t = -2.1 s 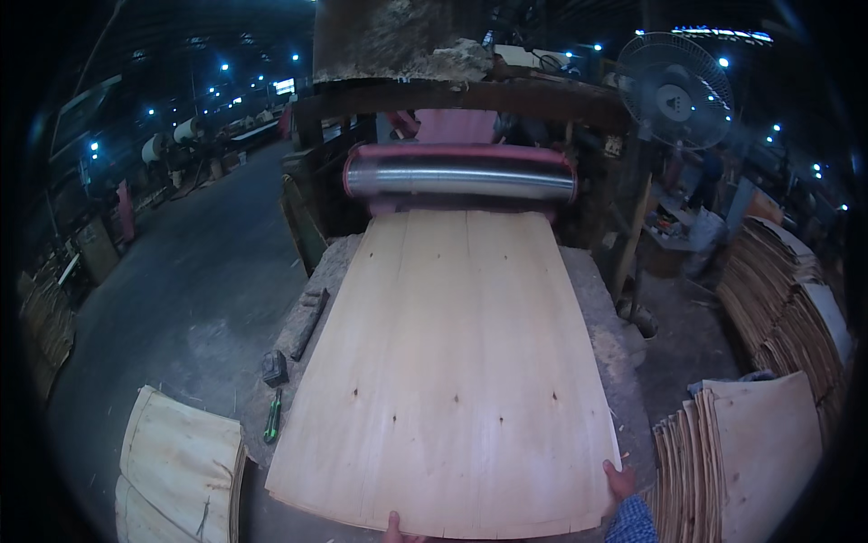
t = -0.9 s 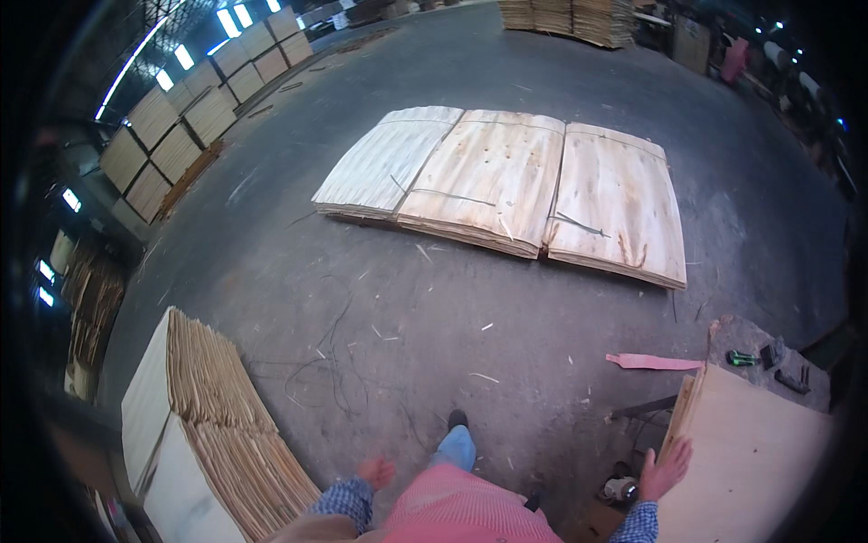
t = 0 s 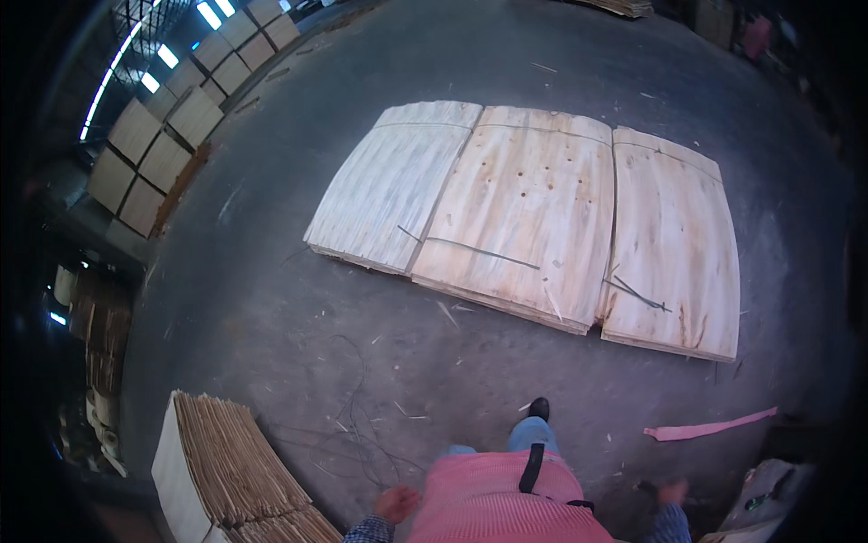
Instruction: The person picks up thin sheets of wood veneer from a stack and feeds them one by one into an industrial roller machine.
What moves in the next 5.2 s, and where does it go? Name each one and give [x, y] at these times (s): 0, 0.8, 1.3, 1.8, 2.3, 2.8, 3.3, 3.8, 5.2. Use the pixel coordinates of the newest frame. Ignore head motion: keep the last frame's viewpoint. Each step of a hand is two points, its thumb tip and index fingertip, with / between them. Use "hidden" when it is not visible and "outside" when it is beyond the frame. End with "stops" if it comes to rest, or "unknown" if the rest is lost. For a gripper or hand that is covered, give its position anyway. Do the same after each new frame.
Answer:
blue-grey streaked veneer sheet bunch: [395, 181] [395, 181] [395, 181] [393, 194] [391, 196] [389, 178] [388, 188] [385, 204] [367, 235]
left hand: [402, 487]/[410, 489] [318, 311]/[324, 316] [345, 266]/[353, 281] [358, 254]/[364, 266] [355, 249]/[363, 265] [352, 245]/[366, 254] [355, 245]/[361, 248] [327, 254]/[334, 258] [348, 334]/[356, 336]
right hand: [659, 480]/[672, 474] [484, 370]/[490, 377] [399, 256]/[415, 257] [412, 244]/[422, 250] [409, 235]/[416, 239] [395, 225]/[402, 230] [410, 234]/[415, 238] [371, 260]/[373, 264] [397, 315]/[401, 322]

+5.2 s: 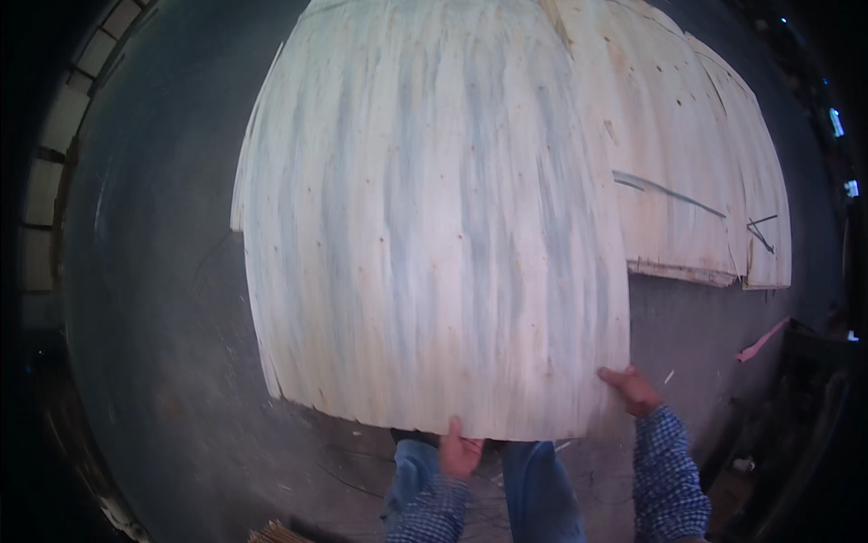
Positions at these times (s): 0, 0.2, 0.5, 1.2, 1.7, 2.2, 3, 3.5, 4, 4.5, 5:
blue-grey streaked veneer sheet bunch: [427, 197] [393, 231] [345, 290] [447, 423] [436, 366] [490, 490] [734, 487] hidden hidden hidden [790, 477]
left hand: [448, 423]/[458, 413] [350, 444]/[364, 433] [277, 489]/[297, 483] outside [259, 484]/[274, 479] [214, 539]/[201, 503] unknown
right hand: [600, 378]/[594, 380] [489, 449]/[486, 445] [414, 531]/[414, 520] [713, 529]/[706, 514] [673, 456]/[662, 453] [698, 534]/[697, 513] unknown

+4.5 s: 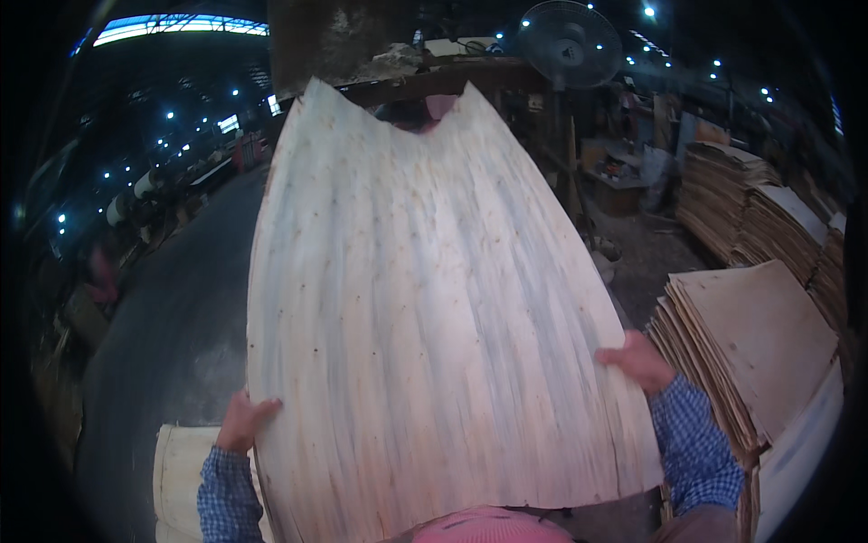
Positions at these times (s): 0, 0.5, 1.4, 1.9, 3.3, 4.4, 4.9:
blue-grey streaked veneer sheet bunch: [427, 299] [445, 253] [442, 271] [453, 263] [442, 268] [480, 262] [478, 256]
left hand: [277, 403]/[276, 392] [318, 362]/[300, 361] [370, 448]/[383, 429] [380, 438]/[393, 424] [391, 449]/[397, 446] [416, 431]/[426, 422] [417, 434]/[427, 425]
right hand: [598, 359]/[596, 350] [589, 330]/[591, 329] [588, 313]/[589, 315] [607, 349]/[608, 360] [611, 359]/[623, 348] [597, 364]/[591, 362] [595, 373]/[589, 367]

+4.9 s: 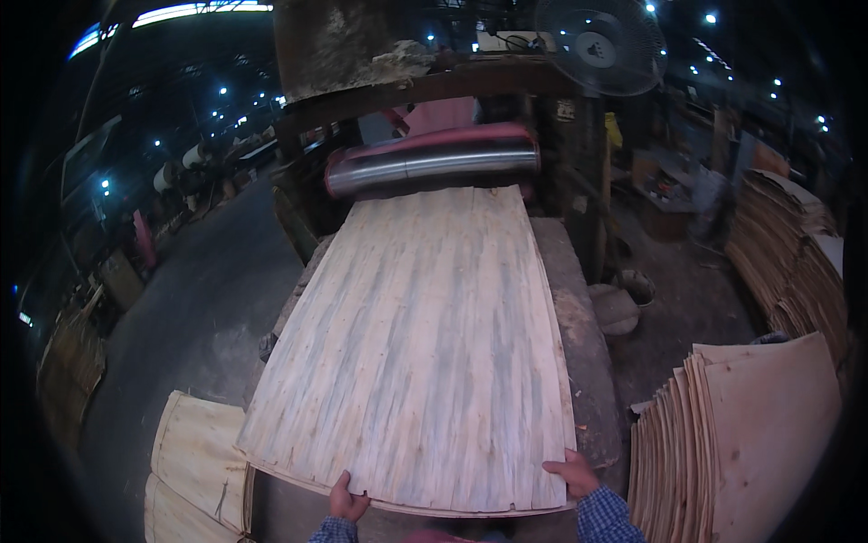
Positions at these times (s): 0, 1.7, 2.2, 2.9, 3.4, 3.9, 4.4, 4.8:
blue-grey streaked veneer sheet bunch: [423, 319] [419, 206] [419, 206] hidden hidden hidden hidden hidden
brown-stained veneer sheet: hidden [411, 347] [386, 341] [396, 247] [397, 215] [397, 215] [397, 215] hidden
rippled veneer sheet with small knots: hidden hidden hidden [406, 418] [406, 418] [405, 335] [421, 319] [405, 273]
left hand: [346, 472]/[361, 465] [351, 496]/[385, 504] [351, 470]/[363, 460] [374, 360]/[383, 356] [412, 362]/[418, 362] [365, 498]/[391, 498] [348, 474]/[365, 470] [331, 423]/[348, 417]
right hand: [545, 466]/[545, 454] [560, 410]/[552, 404] [582, 430]/[568, 420] [554, 439]/[559, 428] [573, 462]/[585, 449] [562, 395]/[548, 385] [578, 426]/[568, 410] [593, 345]/[572, 339]

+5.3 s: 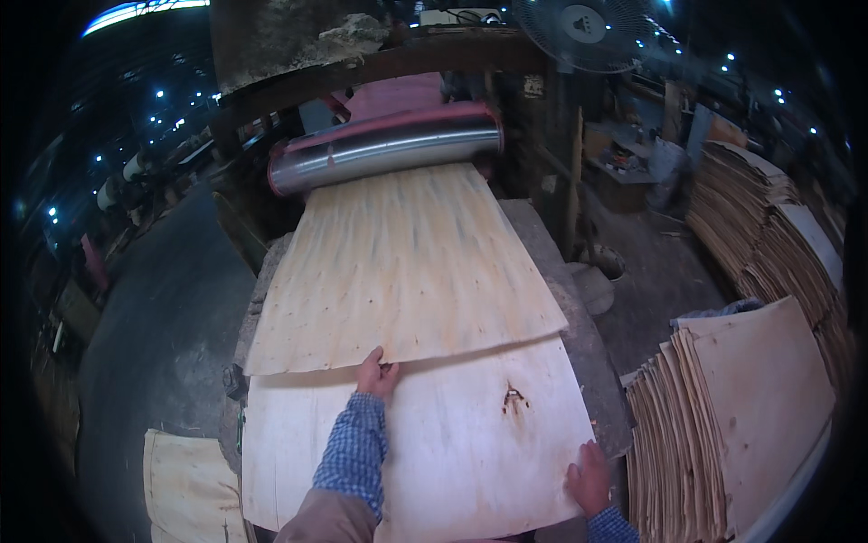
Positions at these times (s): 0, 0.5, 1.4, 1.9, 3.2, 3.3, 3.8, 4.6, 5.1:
rippled veneer sheet with small knots: [400, 251] [406, 224] [406, 224] hidden hidden hidden hidden hidden hidden
pale veneer sheet with two dark knots: [420, 407] [416, 345] [417, 342] [395, 263] [403, 198] [403, 198] hidden hidden hidden
veneer sheet with two grey lines: hidden hidden hidden [421, 449] [412, 372] [411, 372] [398, 309] [398, 247] [398, 247]
veneer sheet with jagged edge: hidden hidden hidden hidden hidden hidden [425, 492] [425, 492] [423, 365]
left hand: [378, 351]/[385, 350] [375, 500]/[394, 493] [375, 539]/[379, 524] [373, 383]/[379, 382] [372, 528]/[377, 512] [377, 537]/[384, 524] [353, 449]/[360, 432] [383, 438]/[389, 432] [333, 521]/[357, 506]
right hand: [574, 467]/[585, 448] [591, 437]/[595, 426] [613, 413]/[593, 394] [574, 444]/[578, 429] [597, 426]/[579, 413] [609, 426]/[591, 410] [593, 404]/[582, 398] [593, 445]/[599, 436] [604, 418]/[583, 403]

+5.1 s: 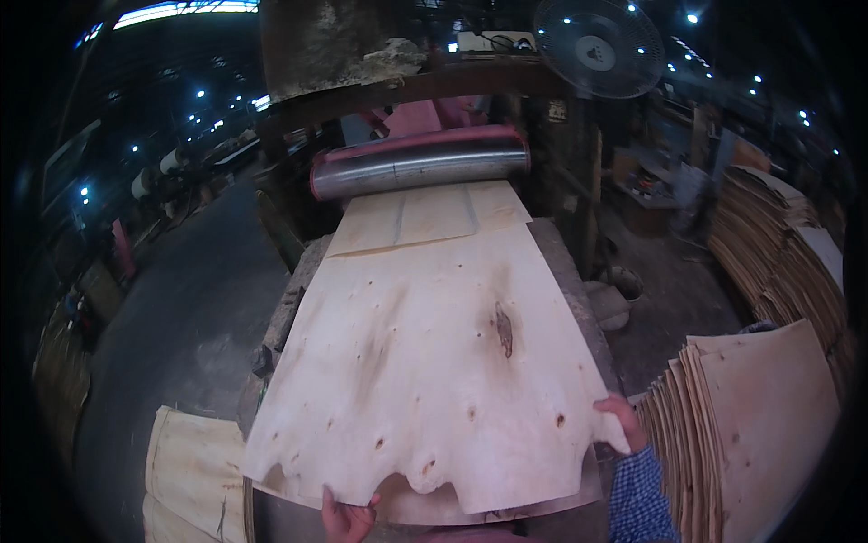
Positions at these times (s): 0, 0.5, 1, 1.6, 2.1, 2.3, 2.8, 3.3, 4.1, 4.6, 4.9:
veneer sheet with jagged edge: [431, 339] [429, 327] [413, 258] [415, 215] [415, 215] [415, 215] [415, 215] hidden hidden hidden hidden
veneer sheet with small dark dashes: hidden hidden [428, 436] [424, 352] [416, 355] [420, 343] [414, 283] [437, 271] [407, 199] stops
pale veneer sheet with grey patches: hidden hidden hidden hidden hidden hidden [431, 492] [431, 492] [423, 352] [429, 342] [415, 318]
left hand: [333, 485]/[357, 475] [358, 506]/[368, 497] [369, 377]/[378, 372] [389, 428]/[401, 429] [352, 495]/[374, 484] [368, 495]/[377, 483] [362, 446]/[372, 435] [386, 353]/[394, 353] [366, 513]/[379, 514] [360, 511]/[369, 503] [352, 467]/[363, 459]
right hand: [593, 406]/[575, 393] [609, 409]/[592, 391] [566, 433]/[569, 421] [585, 437]/[585, 428] [594, 409]/[577, 397] [585, 421]/[572, 406] [597, 359]/[576, 355] [573, 458]/[581, 442] [575, 423]/[577, 421] [597, 404]/[583, 397] [598, 367]/[581, 369]

